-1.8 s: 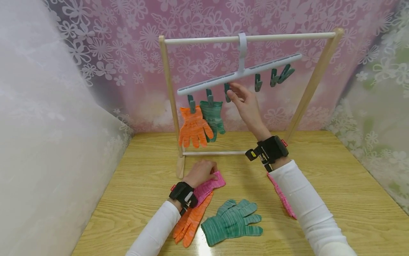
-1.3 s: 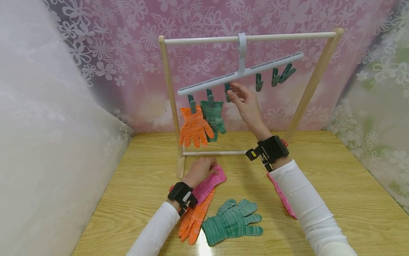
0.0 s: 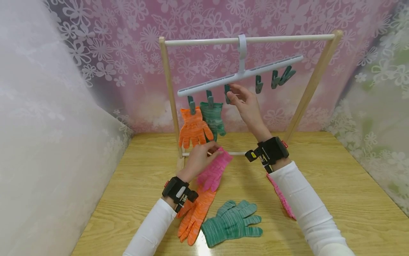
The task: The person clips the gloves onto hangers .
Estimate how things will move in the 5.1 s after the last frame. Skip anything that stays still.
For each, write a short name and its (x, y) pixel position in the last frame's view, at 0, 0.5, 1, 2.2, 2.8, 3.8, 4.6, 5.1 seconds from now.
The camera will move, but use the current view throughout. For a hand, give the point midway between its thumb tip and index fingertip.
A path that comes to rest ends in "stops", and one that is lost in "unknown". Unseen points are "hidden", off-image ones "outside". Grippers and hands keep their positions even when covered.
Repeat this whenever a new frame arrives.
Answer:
pink knit glove: (214, 170) (217, 166) (220, 156) (226, 131) (228, 128) (229, 125) stops
left hand: (225, 151) (226, 146) (225, 134) (226, 113) (225, 109) (223, 104) stops

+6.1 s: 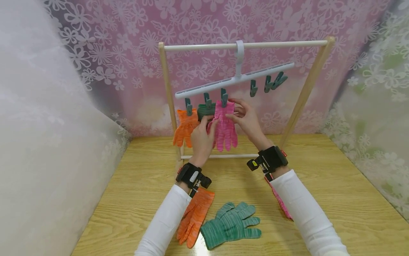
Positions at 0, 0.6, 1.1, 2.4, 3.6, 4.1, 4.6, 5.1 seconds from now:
left hand: (219, 119) (214, 119) (212, 125) (201, 133) (203, 166) (202, 187) (204, 192) (205, 190)
right hand: (230, 107) (235, 110) (233, 118) (247, 111) (258, 84) stops

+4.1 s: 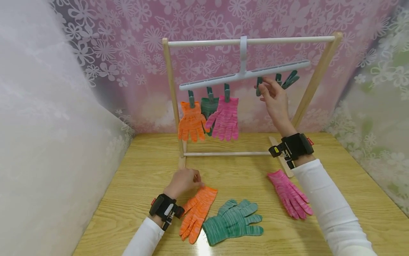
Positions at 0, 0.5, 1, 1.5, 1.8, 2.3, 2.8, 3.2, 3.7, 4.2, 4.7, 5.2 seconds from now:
orange knit glove: (199, 212) (199, 212) (201, 209) (203, 200) (204, 197) (208, 191) (213, 181) (217, 175) (225, 159) (233, 150) (240, 141) (248, 132)
left hand: (205, 184) (207, 189) (208, 187) (211, 179) (212, 176) (215, 169) (219, 159) (223, 154) (229, 143) (236, 133) (243, 122) (250, 112)

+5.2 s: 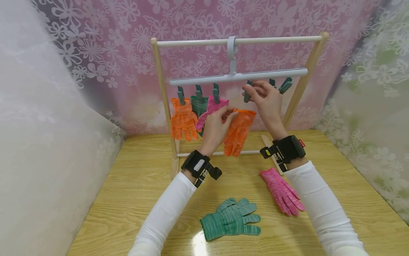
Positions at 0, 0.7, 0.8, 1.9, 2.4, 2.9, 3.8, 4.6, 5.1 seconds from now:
orange knit glove: (238, 132) (241, 127) (241, 127) (241, 121) (244, 123) (243, 124) (249, 126) stops
left hand: (240, 112) (242, 105) (242, 104) (241, 100) (237, 113) (235, 116) (226, 118) (270, 91) (269, 93)
right hand: (250, 85) (249, 84) (249, 84) (250, 88) (250, 111) (255, 117) (251, 137) (239, 169) (226, 221)

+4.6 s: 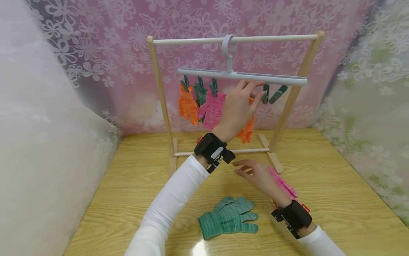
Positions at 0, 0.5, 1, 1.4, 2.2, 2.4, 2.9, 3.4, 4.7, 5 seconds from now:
green knit glove: (229, 218) (228, 218) (235, 205) (244, 196) (242, 194) (242, 194) (241, 192) (241, 192) (241, 183) (241, 177)
left hand: (267, 90) (266, 91) (265, 96) (264, 95) (264, 93) (263, 92) (265, 91) (264, 91) (260, 93) (259, 93)
right hand: (236, 168) (224, 220) (232, 205) (240, 194) (237, 184) (236, 178) (232, 174) (233, 175) (239, 158) (240, 153)

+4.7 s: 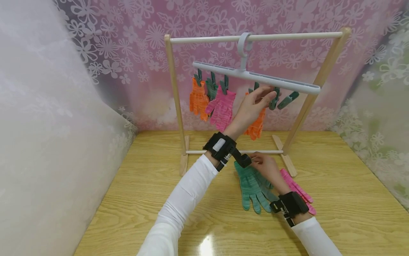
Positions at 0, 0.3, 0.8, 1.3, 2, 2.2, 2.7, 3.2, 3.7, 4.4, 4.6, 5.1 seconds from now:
green knit glove: (253, 185) (254, 179) (257, 164) (260, 151) (264, 137) (265, 135) (263, 133) (263, 133) (261, 131) (262, 132) (264, 130) (266, 128)
right hand: (251, 159) (253, 154) (262, 142) (270, 129) (277, 117) (278, 116) (276, 115) (274, 113) (275, 113) (277, 110) (278, 107) (280, 107)

